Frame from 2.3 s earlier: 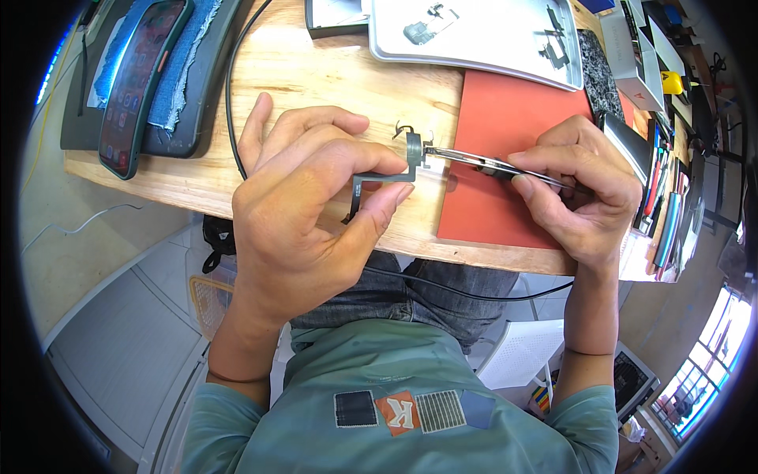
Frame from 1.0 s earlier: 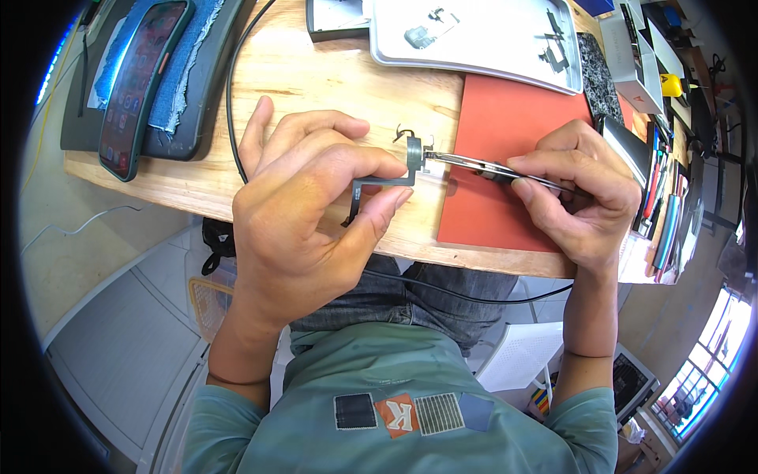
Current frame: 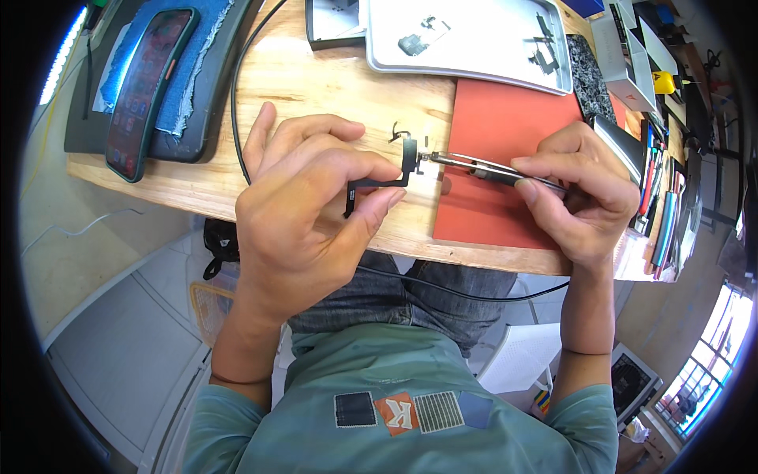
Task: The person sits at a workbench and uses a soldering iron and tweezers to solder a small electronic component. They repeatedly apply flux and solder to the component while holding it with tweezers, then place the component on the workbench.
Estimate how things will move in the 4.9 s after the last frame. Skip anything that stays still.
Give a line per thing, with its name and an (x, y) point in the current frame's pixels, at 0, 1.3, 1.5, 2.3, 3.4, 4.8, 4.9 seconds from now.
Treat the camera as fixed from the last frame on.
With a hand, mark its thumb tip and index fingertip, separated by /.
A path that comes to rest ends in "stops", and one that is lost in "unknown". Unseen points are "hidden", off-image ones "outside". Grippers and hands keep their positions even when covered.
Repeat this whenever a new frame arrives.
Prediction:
black phone flex cable: (407, 167) (350, 152) (356, 153) (376, 178) (375, 136) stops
metal tweezers: (500, 168) (515, 229) (506, 231) (525, 229) (526, 126) stops
tiny square chip: hidden (462, 196) (442, 192) (470, 192) stops
left hand: (377, 194)/(380, 176) (338, 175)/(336, 161) (342, 178)/(340, 164) (354, 199)/(352, 173) (359, 161)/(353, 143) (353, 172)/(346, 147) (354, 172)/(346, 146)
right hand: (523, 182)/(521, 158) (528, 237)/(527, 215) (514, 232)/(517, 213) (528, 230)/(533, 214) outside unknown

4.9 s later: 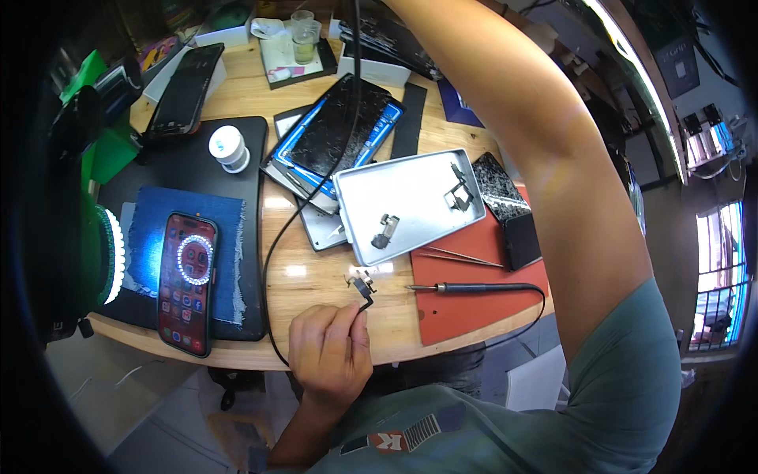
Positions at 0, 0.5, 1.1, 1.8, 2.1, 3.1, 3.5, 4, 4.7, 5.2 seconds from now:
black phone flex cable: (366, 295) (372, 292) (374, 291) (388, 295) (389, 294) (397, 291) stops
thin wooden stick: hidden hidden hidden (527, 156) (459, 302) (434, 282) stops
left hand: (359, 317)/(353, 306) (366, 314)/(359, 303) (367, 313)/(361, 303) (375, 316)/(373, 303) (373, 314)/(373, 304) unknown
right hand: outside outside outside (538, 170)/(540, 171) (478, 313)/(486, 312) (457, 294)/(466, 290) stops

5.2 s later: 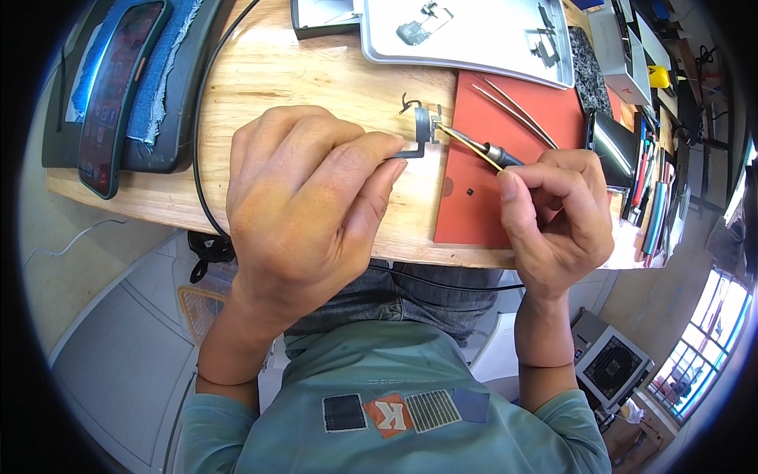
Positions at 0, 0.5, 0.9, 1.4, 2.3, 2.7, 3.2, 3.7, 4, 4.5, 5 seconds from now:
black phone flex cable: (422, 137) (421, 137) (417, 139) (424, 133) (425, 137) (402, 125) (408, 134) stops
metal tweezers: (521, 114) (521, 114) (521, 114) (521, 114) (521, 114) (521, 114) (588, 110) (539, 223) (530, 225) (523, 226) (522, 224)
thin wooden stick: (473, 148) (472, 148) (527, 152) hidden hidden hidden hidden hidden hidden hidden hidden
left hand: (376, 163)/(390, 141) (375, 163)/(388, 140) (376, 171)/(385, 150) (394, 165)/(391, 147) (383, 163)/(386, 141) (371, 154)/(370, 135) (370, 156)/(373, 135) (360, 153)/(368, 127) stops
right hand: (501, 179)/(516, 173) (502, 179)/(516, 174) (551, 173)/(568, 176) unknown

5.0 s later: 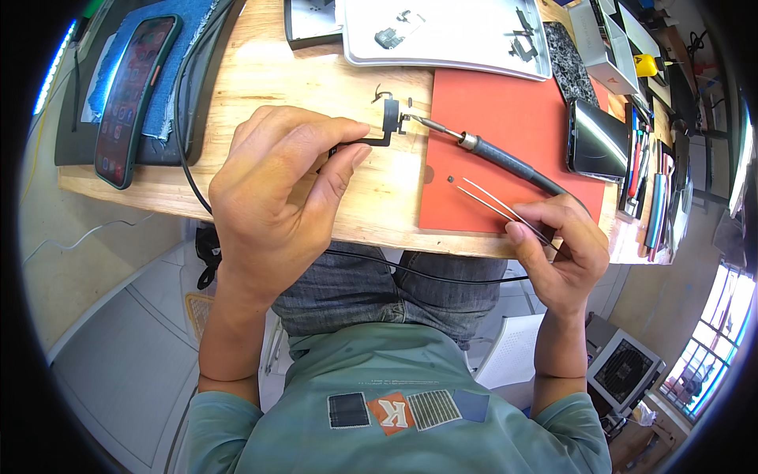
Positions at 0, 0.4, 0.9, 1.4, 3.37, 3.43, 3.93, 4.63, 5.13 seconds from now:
black phone flex cable: (388, 128) (389, 128) (385, 127) (365, 134) (369, 122) (362, 126) (351, 124) stops
metal tweezers: (509, 213) (515, 216) (527, 129) (502, 122) (509, 127) stops
soldering iron with dark handle: (500, 158) (500, 158) (500, 158) (500, 158) (500, 158) (500, 158) (500, 158) (500, 158) (487, 171)
left hand: (349, 150)/(353, 125) (351, 151)/(352, 125) (349, 151)/(351, 128) (338, 164)/(333, 141) (362, 161)/(346, 123) (363, 165)/(341, 115) (280, 130)/(262, 85) (441, 330)/(456, 294) (541, 229)/(540, 220)
right hand: (509, 226)/(522, 209) (516, 225)/(527, 210) (537, 139)/(540, 124) (513, 121)/(522, 110) outside outside outside outside outside

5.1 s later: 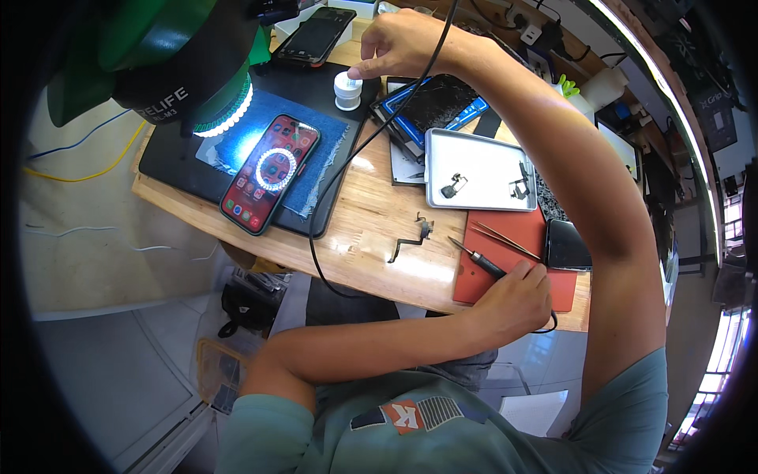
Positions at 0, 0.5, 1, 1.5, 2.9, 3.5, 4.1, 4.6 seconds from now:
thin wooden stick: hidden hidden hidden hidden (352, 80) (362, 71) (438, 153) (501, 236)
small white jar lid: (347, 82) (345, 87) (349, 80) (357, 55) hidden (373, 77) (373, 77) hidden
left hand: (529, 307)/(528, 301) (530, 301)/(533, 288) (348, 110)/(327, 76) (358, 106)/(335, 33) (335, 262)/(319, 229) (368, 282)/(361, 262) (409, 253)/(397, 227) (406, 248)/(400, 245)
right hand: (348, 79)/(373, 57) (328, 94)/(361, 69) (336, 92)/(366, 69) (361, 71)/(352, 44) (352, 80)/(362, 71) (367, 65)/(372, 60) (567, 191)/(559, 195) (516, 238)/(514, 240)

